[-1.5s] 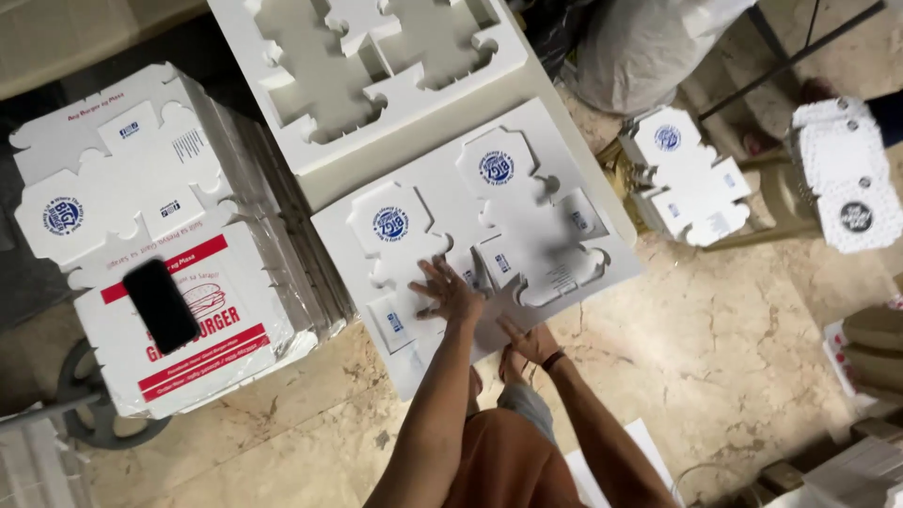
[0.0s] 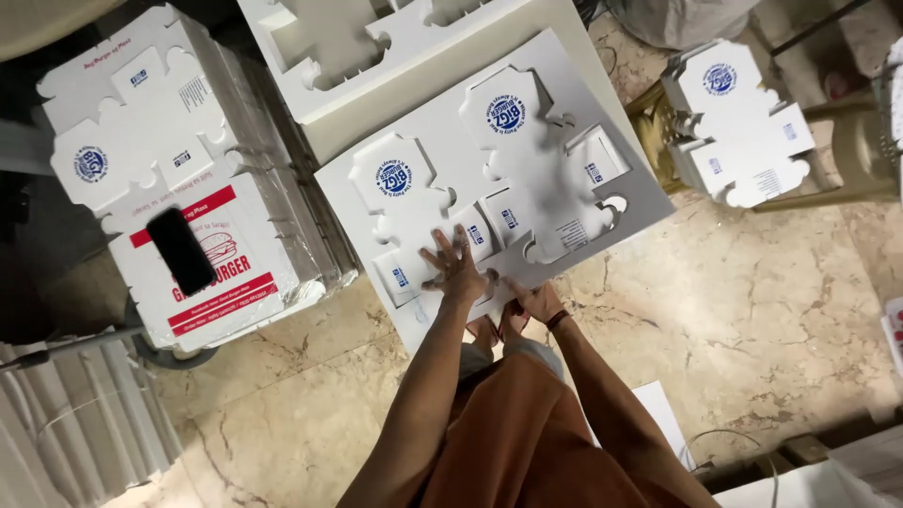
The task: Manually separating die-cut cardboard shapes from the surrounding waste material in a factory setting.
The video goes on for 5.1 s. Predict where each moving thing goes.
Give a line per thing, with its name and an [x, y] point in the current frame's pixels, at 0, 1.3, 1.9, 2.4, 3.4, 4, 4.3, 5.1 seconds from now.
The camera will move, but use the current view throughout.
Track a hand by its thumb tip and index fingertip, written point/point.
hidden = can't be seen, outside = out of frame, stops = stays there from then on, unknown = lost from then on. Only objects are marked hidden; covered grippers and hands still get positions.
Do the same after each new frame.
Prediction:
white cardboard waste frame: [494, 195] [484, 201] [487, 209] [481, 198] [472, 195] [478, 181] [476, 184] [397, 21]
left hand: [481, 279]/[459, 230] [423, 294]/[470, 285] [426, 296]/[461, 294] [428, 308]/[453, 257] [437, 333]/[445, 287] [427, 325]/[440, 306] [427, 320]/[436, 308] [220, 143]/[231, 142]
right hand: [503, 280]/[506, 289] [450, 309]/[448, 323] [457, 305]/[455, 319] [406, 318]/[410, 324] [406, 328]/[409, 339] [613, 263]/[607, 220] [629, 215]/[626, 209] outside

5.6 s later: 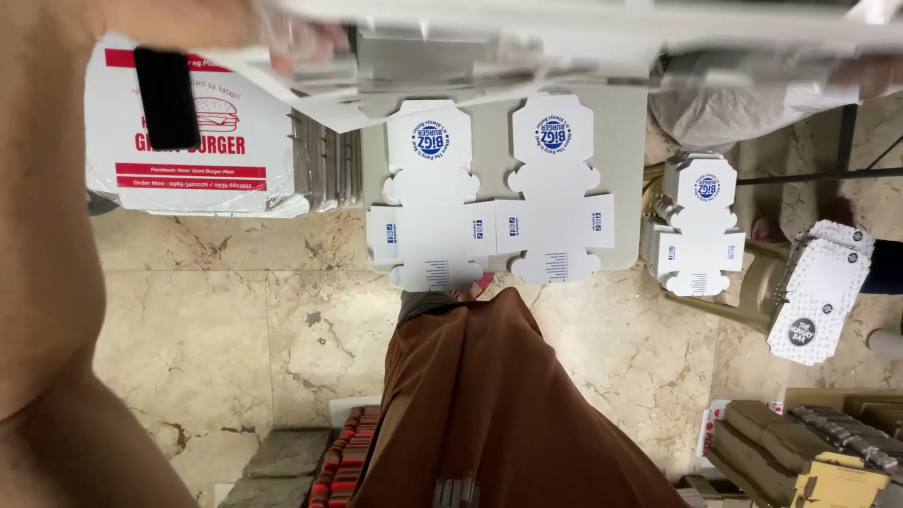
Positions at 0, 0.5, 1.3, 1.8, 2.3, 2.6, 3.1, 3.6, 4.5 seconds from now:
white cardboard waste frame: [522, 35] [545, 132] [532, 229] [584, 139] [556, 48] [517, 176] [499, 212] [487, 216] [500, 209]
left hand: [351, 101]/[337, 75] [412, 110]/[384, 82] [427, 266]/[450, 248] [438, 120]/[420, 108] [387, 80]/[375, 78] [407, 323]/[418, 297] [417, 336]/[423, 308] [375, 212]/[350, 202] [391, 220]/[362, 208]

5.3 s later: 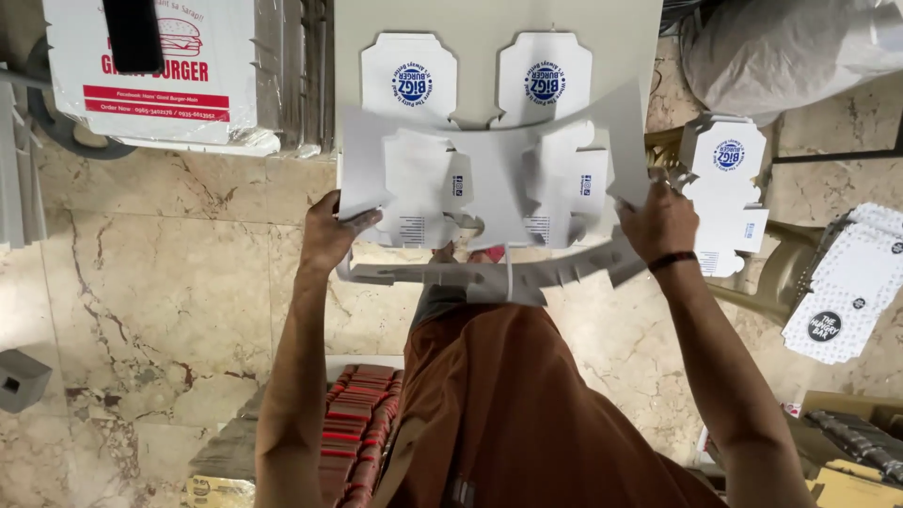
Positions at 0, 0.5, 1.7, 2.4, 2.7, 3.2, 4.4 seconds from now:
white cardboard waste frame: [494, 190] [487, 123] outside outside outside outside outside
left hand: [381, 211]/[358, 196] [346, 112]/[332, 112] outside outside outside outside outside
right hand: [621, 205]/[649, 175] [622, 101]/[665, 78] outside outside outside outside [316, 73]/[277, 58]

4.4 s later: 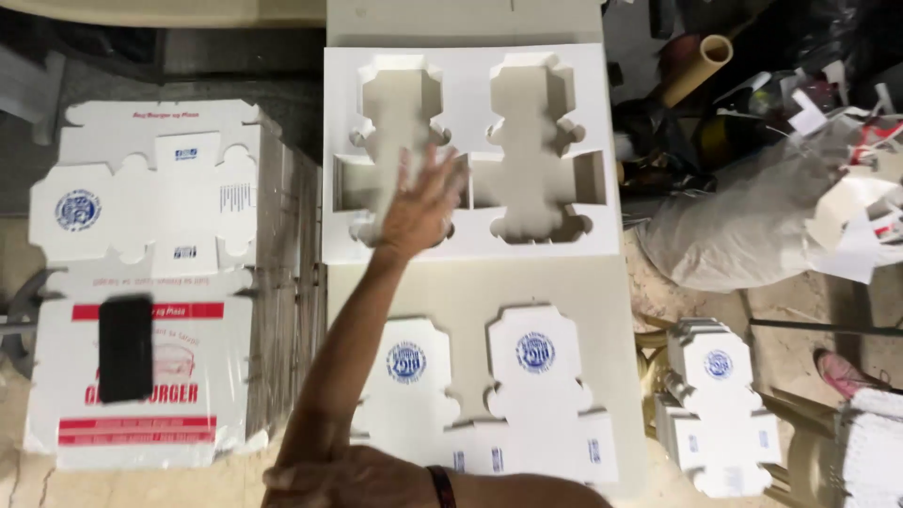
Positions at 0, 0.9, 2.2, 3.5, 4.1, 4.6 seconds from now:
stack of Bigz Burger box blanks: [406, 402] [406, 402] [405, 414] [370, 456] outside outside
left hand: [445, 197]/[462, 168] outside/[334, 484] [339, 478]/[332, 465] [309, 493]/[313, 491] [319, 487]/[318, 485] [328, 478]/[324, 479]
right hand: outside/[276, 490] outside [449, 501]/[450, 494] [439, 501]/[457, 476] outside outside/[360, 489]

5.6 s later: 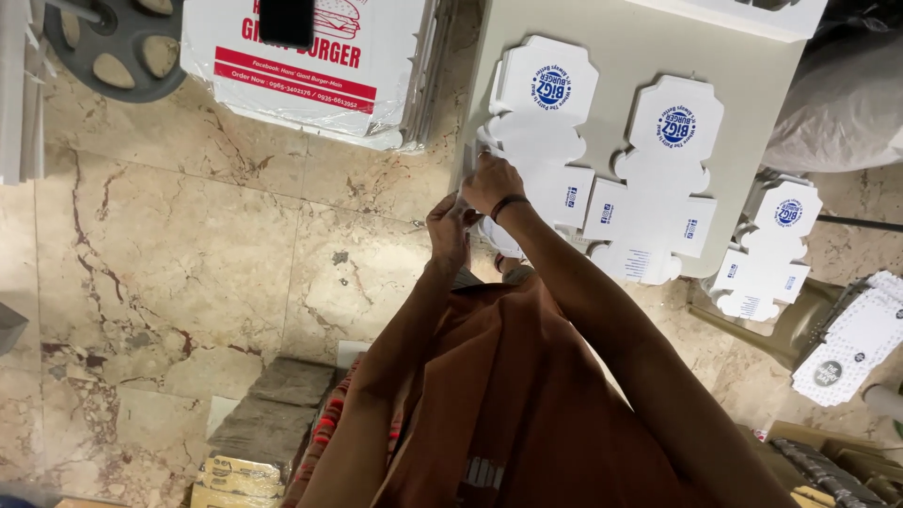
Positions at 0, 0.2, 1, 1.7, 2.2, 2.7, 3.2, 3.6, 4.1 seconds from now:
single Bigz Burger box blank: [539, 152] [539, 152] [585, 134] [427, 101] [441, 109] [604, 129] [660, 137] [652, 180] [694, 231]
left hand: [471, 195]/[472, 189] [467, 200]/[469, 193] [465, 182]/[466, 182] [353, 114]/[336, 86] [309, 86]/[301, 40] [399, 102]/[450, 69] [517, 154]/[526, 128] [574, 140]/[622, 134] [669, 252]/[636, 222]
right hand: [469, 179]/[480, 170] [464, 181]/[470, 164] [568, 157]/[567, 136] [493, 154]/[500, 133] [591, 82]/[551, 93] [684, 104]/[686, 76] [732, 140]/[734, 132] [711, 219]/[698, 195] [806, 305]/[823, 243]

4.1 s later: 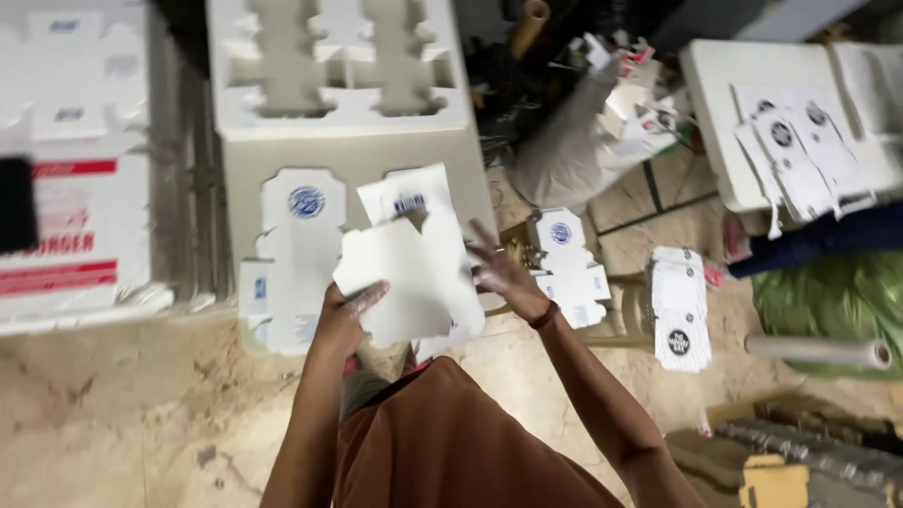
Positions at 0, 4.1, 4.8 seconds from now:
left hand: [391, 290]/[369, 280] [546, 348]/[534, 347] [526, 499]/[528, 497]

